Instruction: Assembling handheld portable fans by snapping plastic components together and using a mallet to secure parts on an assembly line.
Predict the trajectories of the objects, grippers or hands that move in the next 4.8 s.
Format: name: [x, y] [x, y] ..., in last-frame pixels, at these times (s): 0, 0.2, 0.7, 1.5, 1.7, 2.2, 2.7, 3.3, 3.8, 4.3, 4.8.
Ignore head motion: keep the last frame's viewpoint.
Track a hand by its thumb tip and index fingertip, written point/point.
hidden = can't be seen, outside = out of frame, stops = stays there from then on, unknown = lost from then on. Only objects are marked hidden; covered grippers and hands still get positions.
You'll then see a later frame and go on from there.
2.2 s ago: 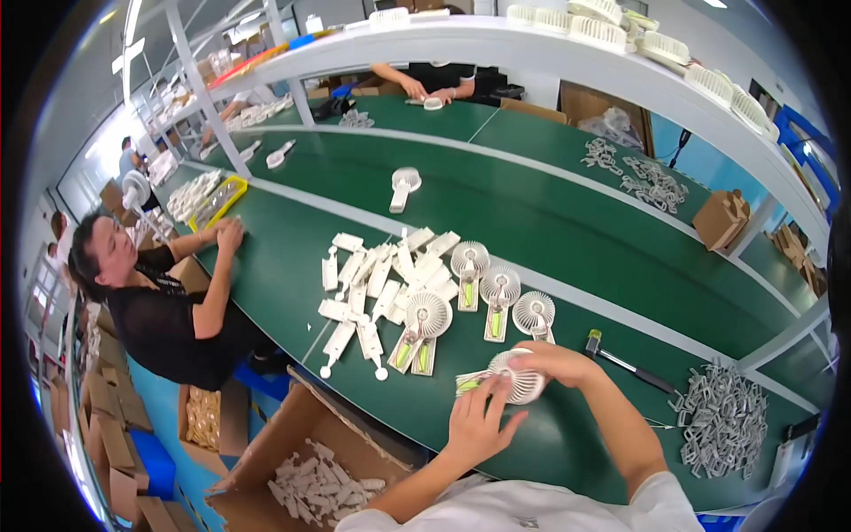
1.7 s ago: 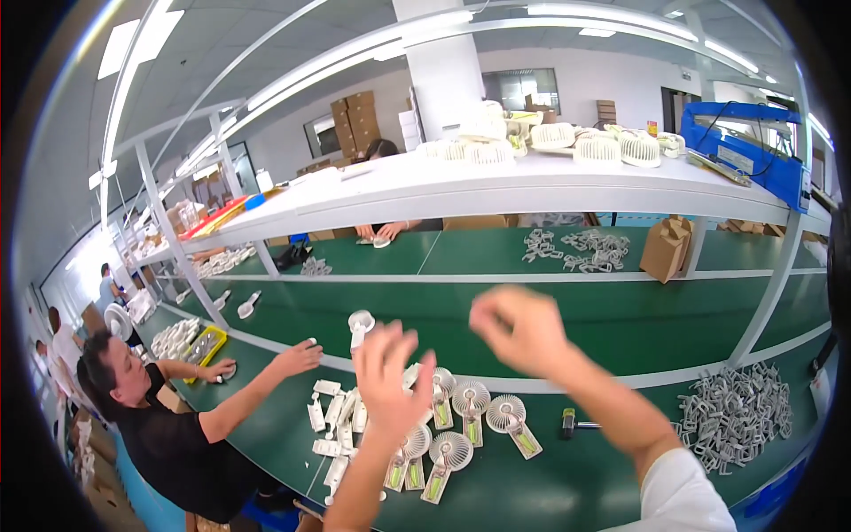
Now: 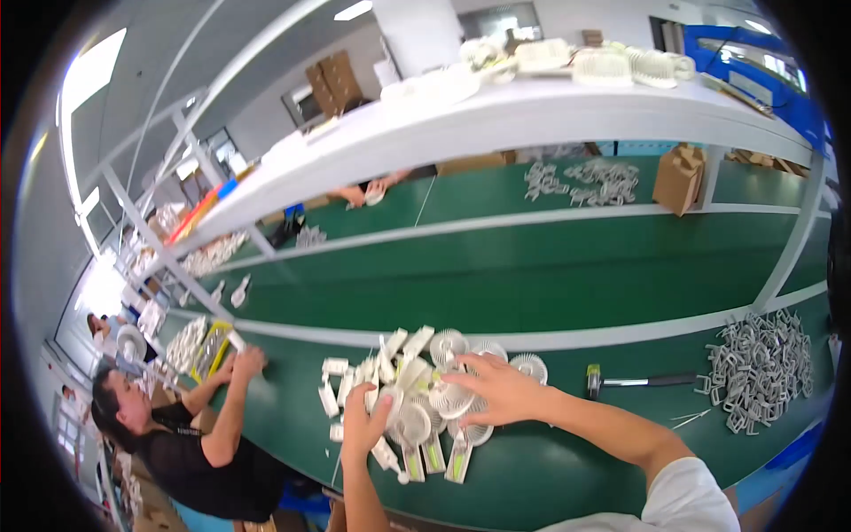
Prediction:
white handheld fan body with green battery: hidden hidden [286, 144] hidden hidden hidden hidden hidden [284, 148] [401, 305] [550, 466]
white handheld fan body with green battery: hidden hidden [446, 80] [350, 458] [363, 457] [363, 447] [531, 447] [515, 447] stops
white handheld fan body with green battery: hidden [547, 46] [532, 54] [553, 316] [543, 401] [520, 461] [557, 340] [546, 356] [545, 365] stops
white handheld fan body with green battery: hidden hidden hidden hidden hidden [581, 465] hidden hidden [592, 350] stops
metal tweezers: [691, 418] [691, 418] [691, 418] [691, 418] [691, 418] [691, 418] hidden hidden hidden hidden [672, 418]
left hand: [391, 399]/[376, 384] [362, 314]/[350, 300] [472, 96]/[435, 72] [364, 461]/[334, 454] [376, 455]/[349, 452] [374, 447]/[348, 444] [528, 471]/[523, 448] [331, 346]/[324, 336] [292, 141]/[273, 133] [351, 237]/[343, 216] [566, 480]/[562, 455]
right hand: [465, 419]/[448, 377] [508, 288]/[498, 258] [529, 81]/[528, 38] unknown

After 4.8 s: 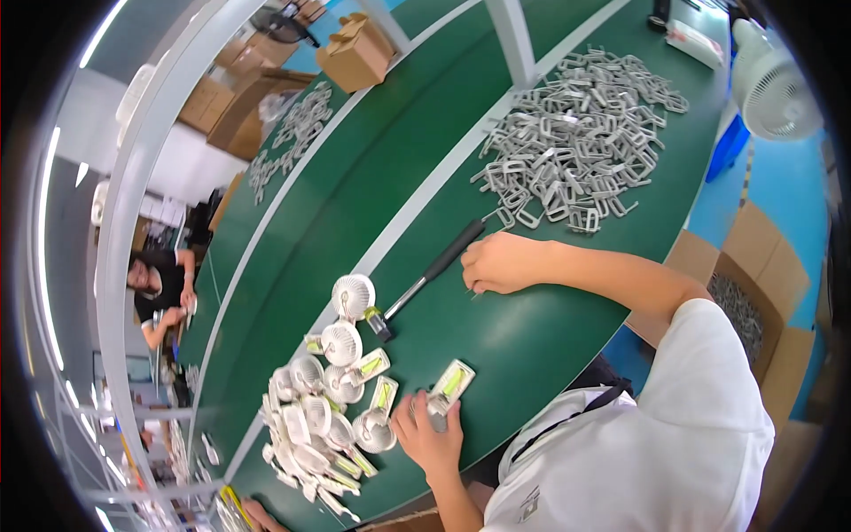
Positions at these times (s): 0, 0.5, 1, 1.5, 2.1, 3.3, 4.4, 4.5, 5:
mallet with yellow and black head: [420, 283] [417, 290] hidden [167, 401] [514, 46] [420, 227] [402, 244] stops
white handheld fan body with green battery: [443, 396] [440, 392] [446, 379] [453, 365] [453, 365] [444, 396] stops
metal tweezers: [476, 291] [460, 250] stops
left hand: [454, 404]/[422, 395] [460, 400]/[439, 394] [483, 394]/[473, 391] [259, 426]/[268, 397] [463, 400]/[421, 350] [460, 405]/[445, 399] stops
right hand: [480, 293]/[474, 285] [427, 290]/[425, 274] outside [198, 432]/[184, 410] [484, 230]/[423, 236] [453, 204]/[437, 196] [502, 355]/[461, 340] [505, 350]/[457, 328] [500, 347]/[475, 338]

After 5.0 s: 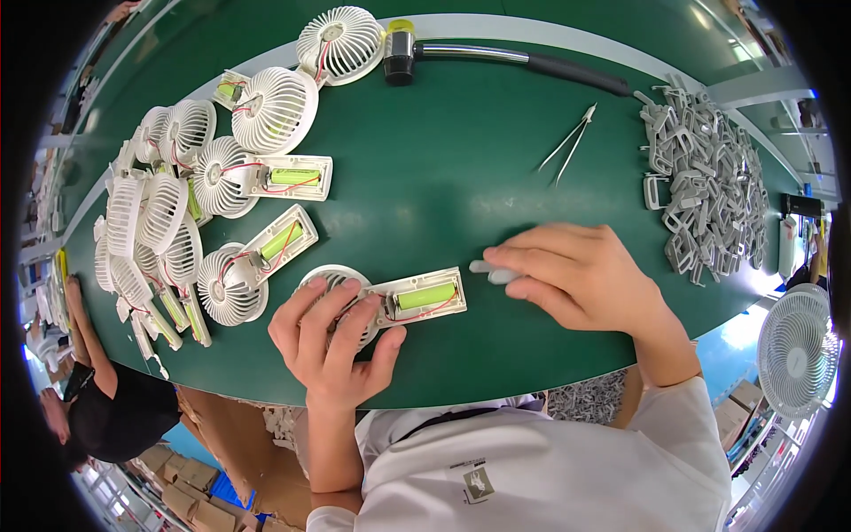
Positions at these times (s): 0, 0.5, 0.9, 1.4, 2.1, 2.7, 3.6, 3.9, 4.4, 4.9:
white handheld fan body with green battery: [375, 303] [376, 304] [378, 303] [381, 303] [380, 303] [373, 306] [373, 306] [379, 305] [443, 303] [444, 299]
gray U-shaped plastic clip: [497, 271] [501, 292] [489, 291] [490, 286] [491, 281] [490, 303] [490, 303] [490, 303] [506, 335] [521, 367]
white plastic handle cover with round cap: hidden hidden hidden hidden hidden [144, 334] [507, 351] [585, 249] [526, 295] [519, 291]
left hand: [399, 321]/[373, 301] [393, 315]/[355, 287] [406, 308]/[362, 284] [412, 310]/[365, 286] [412, 311]/[364, 286] [167, 308]/[138, 309] [519, 422]/[537, 396] [395, 331]/[348, 308] [445, 334]/[432, 302] [443, 332]/[453, 313]
right hand: [512, 297]/[495, 261] [515, 314]/[489, 265] [489, 318]/[472, 272] [496, 310]/[475, 266] [495, 307]/[479, 261] [519, 281]/[520, 208] [563, 361]/[471, 349] [541, 295]/[537, 270] [482, 318]/[488, 302] [483, 321]/[488, 309]

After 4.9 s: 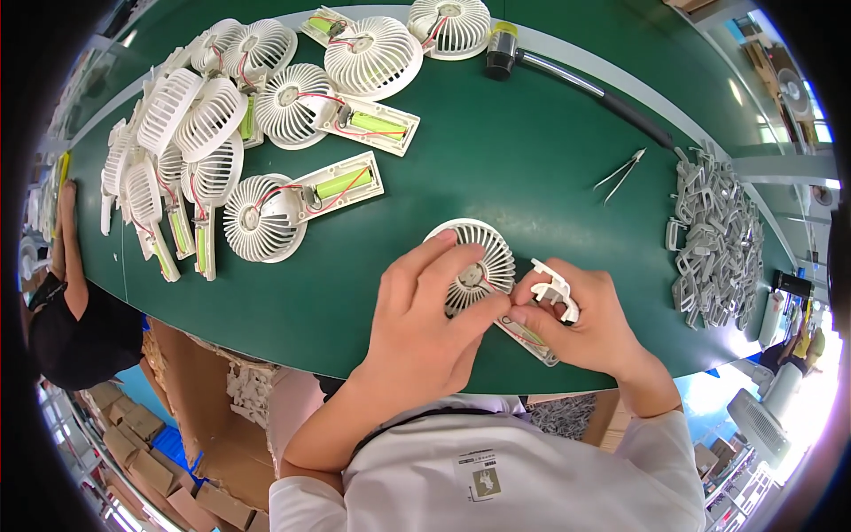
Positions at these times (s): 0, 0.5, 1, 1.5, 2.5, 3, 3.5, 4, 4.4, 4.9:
white handheld fan body with green battery: [487, 283] [495, 280] [497, 282] [498, 286] [499, 282] [504, 281] [506, 281] [493, 311] [493, 312] [482, 312]
gray U-shaped plastic clip: [549, 359] [540, 368] [526, 377] [520, 380] [519, 380] [520, 379] [521, 381] hidden hidden hidden
white plastic handle cover with round cap: [555, 291] [655, 251] [534, 228] [480, 258] [547, 223] [556, 223] [553, 224] [528, 332] [536, 326] [506, 343]
left hand: [475, 316]/[494, 298] [459, 326]/[509, 300] [457, 312]/[514, 299] [465, 319]/[512, 308] [461, 325]/[514, 306] [480, 327]/[515, 305] [490, 332]/[519, 306] [509, 363]/[515, 325] [509, 363]/[513, 323] [499, 366]/[497, 329]
right hand: [514, 313]/[523, 302] [572, 282]/[581, 249] [506, 262]/[524, 221] [519, 252]/[493, 228] [519, 283]/[527, 235] [522, 290]/[528, 233] [520, 293]/[528, 236] [539, 354]/[516, 303] [519, 354]/[505, 308] [505, 374]/[495, 310]

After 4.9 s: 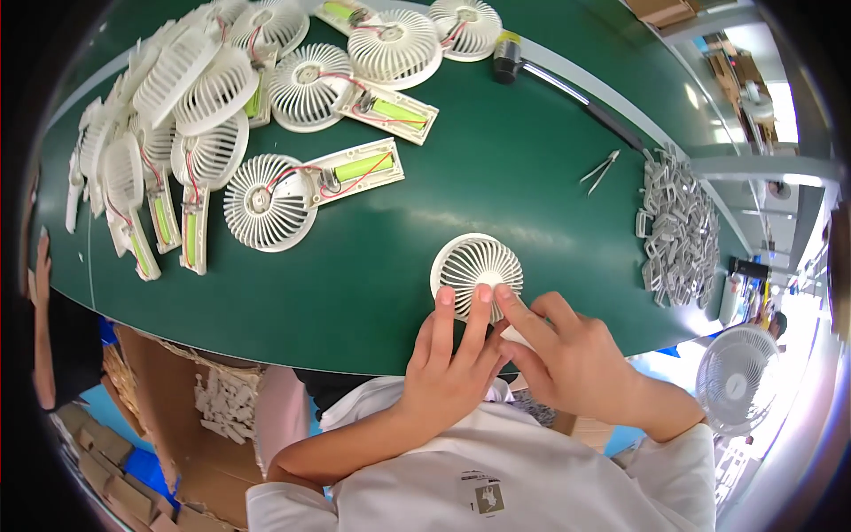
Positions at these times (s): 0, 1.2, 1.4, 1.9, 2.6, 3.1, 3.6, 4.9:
white handheld fan body with green battery: [487, 295] [484, 309] [489, 302] [495, 308] [517, 330] [533, 340] [521, 353] [446, 307]
white plastic handle cover with round cap: [513, 322] [513, 318] [520, 314] [528, 312] [509, 381] [514, 391] [510, 403] [487, 356]
left hand: [500, 347]/[499, 311] [490, 330]/[512, 304] [498, 331]/[511, 303] [497, 333]/[512, 305] [501, 425]/[483, 364] [484, 428]/[481, 376] [489, 443]/[486, 382] [488, 401]/[475, 336]
right hand: [511, 352]/[504, 291] [523, 339]/[518, 307] [524, 337]/[522, 308] [524, 338]/[521, 300] [499, 408]/[490, 370] [486, 424]/[488, 365] [489, 434]/[485, 398] [527, 346]/[521, 309]

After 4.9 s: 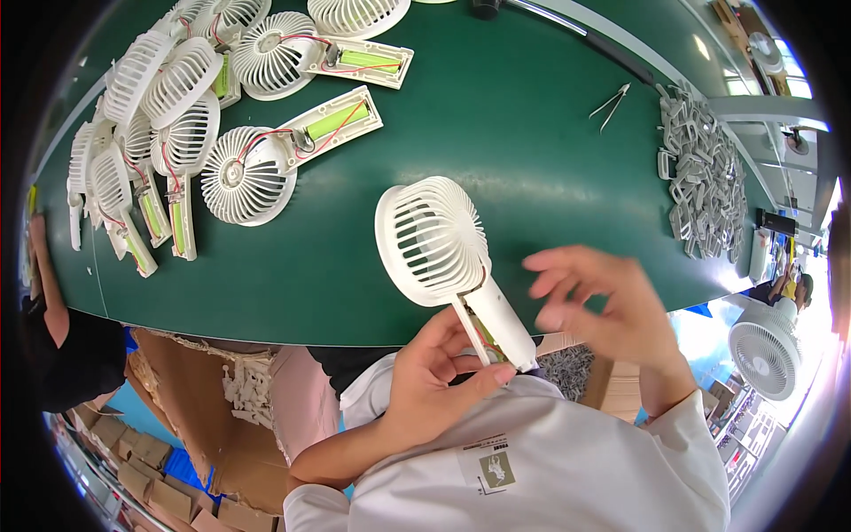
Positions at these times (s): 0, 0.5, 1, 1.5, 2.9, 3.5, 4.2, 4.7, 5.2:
white handheld fan body with green battery: [452, 266] [468, 239] [485, 240] [483, 234] [461, 234] [464, 226] [449, 227] [461, 237] [461, 227]
white plastic handle cover with round cap: [501, 319] [505, 243] [509, 218] [587, 175] [513, 237] [457, 202] [484, 221] [532, 203] [514, 229]
left hand: [505, 371]/[488, 297] [485, 268]/[458, 177] [450, 258]/[442, 184] [481, 260]/[467, 188] [487, 269]/[509, 247] [479, 255]/[468, 237] [486, 272]/[497, 258] [469, 287]/[487, 260] [470, 286]/[494, 261]
right hand: [545, 306]/[537, 263] [517, 269]/[499, 209] [613, 268]/[579, 233] [546, 220]/[544, 184] [540, 252]/[526, 224] [492, 241]/[481, 210] [502, 263]/[488, 212] [532, 256]/[518, 211] [517, 262]/[506, 221]

